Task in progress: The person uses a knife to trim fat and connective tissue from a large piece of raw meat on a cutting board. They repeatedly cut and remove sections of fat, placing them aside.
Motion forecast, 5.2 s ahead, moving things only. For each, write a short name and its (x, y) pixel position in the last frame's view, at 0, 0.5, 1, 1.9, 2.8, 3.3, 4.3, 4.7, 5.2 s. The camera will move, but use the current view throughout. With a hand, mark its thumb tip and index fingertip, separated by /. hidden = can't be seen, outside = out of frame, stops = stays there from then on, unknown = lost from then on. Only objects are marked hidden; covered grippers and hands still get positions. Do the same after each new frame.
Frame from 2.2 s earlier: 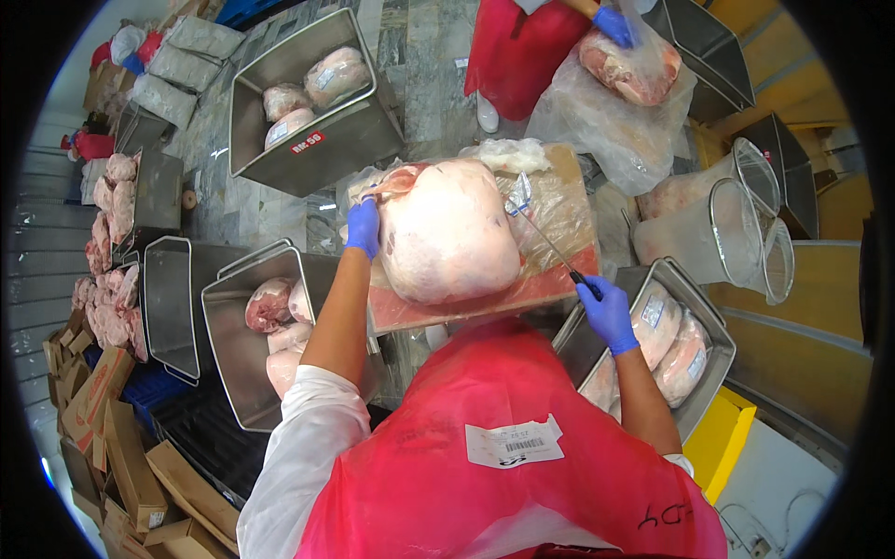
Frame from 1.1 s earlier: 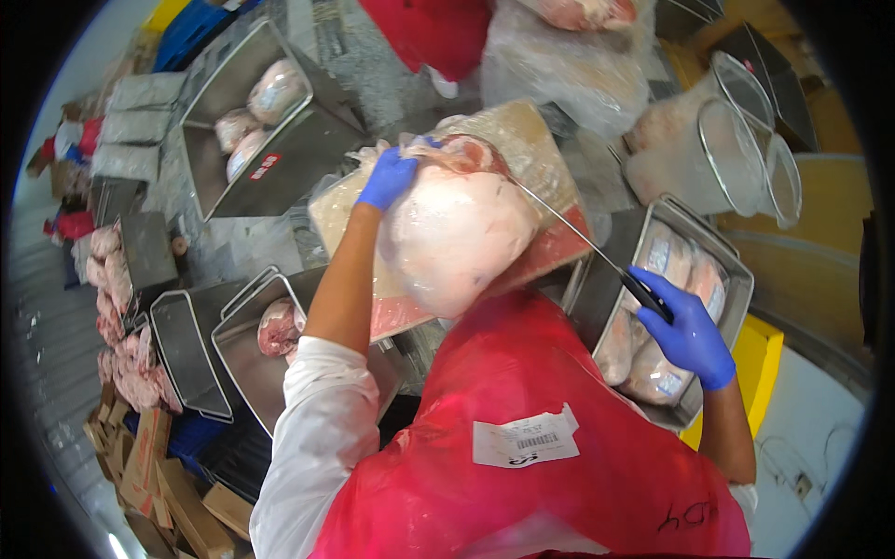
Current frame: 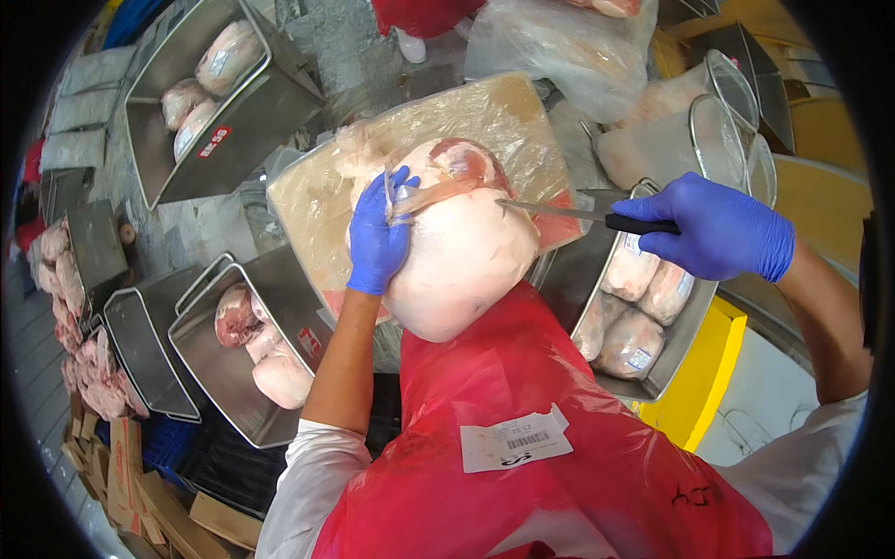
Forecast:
long black-handled knife: (587, 215) (538, 247) (538, 260) (534, 223) (547, 250) (509, 210) (534, 248) (540, 254) (505, 213)
left hand: (403, 202)/(413, 180) (376, 208)/(380, 189) (358, 199)/(366, 187) (382, 204)/(386, 193) (357, 218)/(360, 204) (376, 203)/(380, 188) (378, 209)/(367, 184) (373, 154)/(385, 164) (384, 141)/(397, 153)
right hand: (653, 248)/(623, 219) (561, 301)/(562, 264) (582, 322)/(578, 282) (586, 278)/(564, 235) (612, 303)/(597, 268) (580, 233)/(559, 198) (576, 302)/(568, 268) (608, 296)/(590, 259) (570, 239)/(552, 209)

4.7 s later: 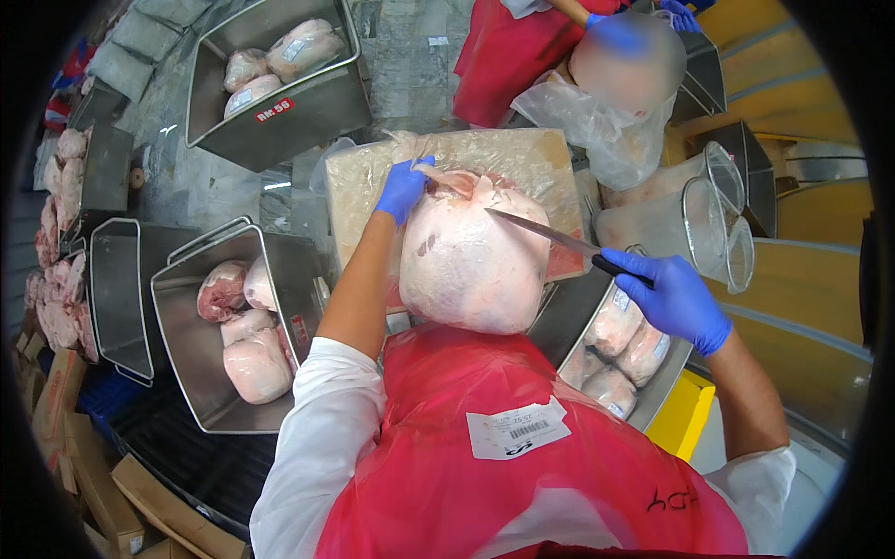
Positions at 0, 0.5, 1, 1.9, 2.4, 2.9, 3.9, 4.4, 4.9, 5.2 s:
long black-handled knife: (573, 246) (554, 209) (551, 238) (544, 273) (551, 290) (547, 271) (551, 325) (593, 306) (612, 257) (606, 220)
left hand: (433, 160)/(439, 173) (443, 154)/(448, 168) (433, 157)/(437, 171) (463, 212)/(468, 174) (439, 190)/(417, 201) (456, 202)/(417, 208) (493, 209)/(491, 201) (476, 211)/(452, 198) (480, 199)/(471, 193) (491, 197)/(484, 193)
right hand: (623, 283)/(611, 254) (603, 227)/(588, 212) (585, 280)/(576, 248) (572, 329)/(575, 301) (573, 342)/(584, 309) (568, 322)/(574, 305) (574, 377)/(573, 359) (624, 353)/(618, 325) (654, 293)/(640, 269) (656, 235)/(636, 222)

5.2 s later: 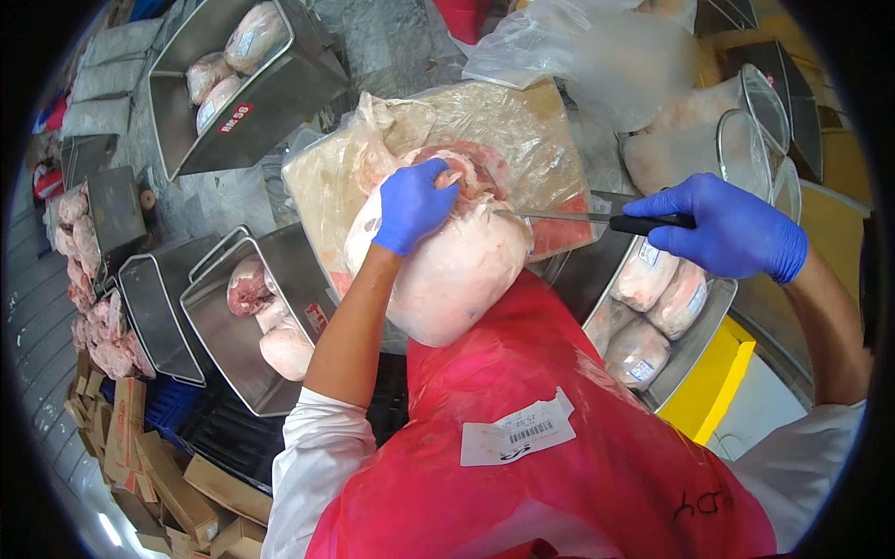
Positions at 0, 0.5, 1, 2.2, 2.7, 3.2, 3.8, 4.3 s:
long black-handled knife: (587, 217) (558, 249) (564, 254) (578, 267) (552, 233) (559, 234) (510, 230) (560, 255)
large fat-covered piece of raw meat: (446, 247) (428, 255) (434, 251) (445, 252) (449, 251) (448, 248) (445, 249) (451, 255)
left hand: (455, 179)/(449, 172) (428, 202)/(412, 178) (391, 246)/(363, 206) (431, 294)/(387, 258) (403, 258)/(366, 238) (410, 261)/(374, 239) (389, 263)/(356, 241) (461, 207)/(456, 186)
right hand: (659, 241)/(634, 217) (616, 290)/(599, 257) (620, 299)/(604, 262) (628, 322)/(624, 282) (623, 268)/(621, 233) (601, 286)/(593, 239) (537, 292)/(541, 255) (574, 318)/(579, 287)

